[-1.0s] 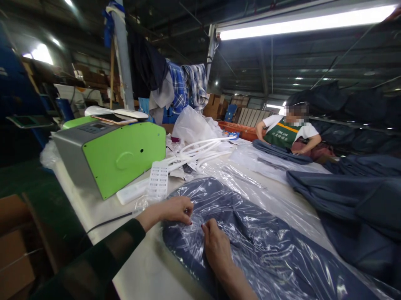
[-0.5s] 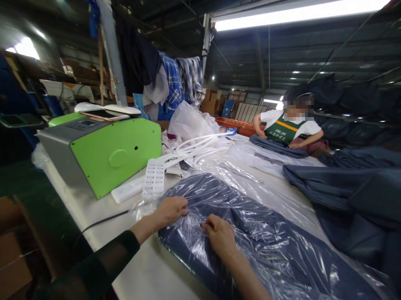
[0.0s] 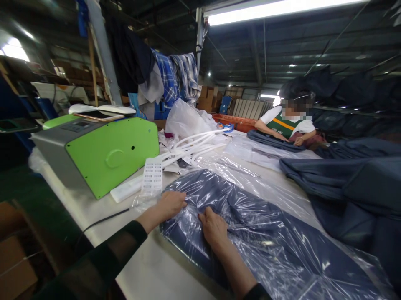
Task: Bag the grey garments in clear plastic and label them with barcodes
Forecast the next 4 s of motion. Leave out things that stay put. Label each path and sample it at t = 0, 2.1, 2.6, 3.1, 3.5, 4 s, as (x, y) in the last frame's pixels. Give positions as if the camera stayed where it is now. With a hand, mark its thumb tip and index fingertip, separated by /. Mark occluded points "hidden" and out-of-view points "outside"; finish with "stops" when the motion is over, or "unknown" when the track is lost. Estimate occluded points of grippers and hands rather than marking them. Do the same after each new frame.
grey garment in clear plastic bag: (246, 236) (226, 229) stops

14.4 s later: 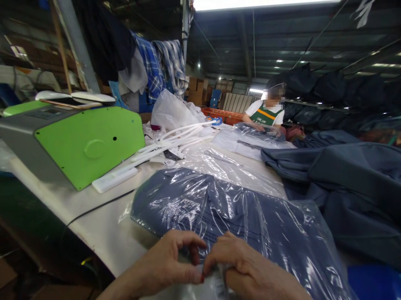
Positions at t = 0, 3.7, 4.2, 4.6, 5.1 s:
sheet of barcode labels: (200, 288) (131, 161) stops
small white barcode label: hidden (236, 268) (236, 275) (238, 293) outside
left hand: (205, 280)/(205, 249) (230, 266)/(223, 265) (232, 269)/(220, 268) (223, 289)/(220, 286) outside

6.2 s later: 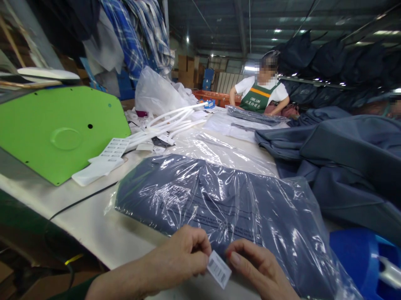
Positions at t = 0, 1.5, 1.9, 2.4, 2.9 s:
small white barcode label: (219, 269) (216, 194) stops
left hand: (205, 261)/(209, 260) (208, 189)/(209, 192) stops
right hand: (230, 251)/(227, 263) (220, 193)/(220, 194) (220, 194)/(221, 196) (220, 196)/(219, 197) (222, 196)/(219, 193)

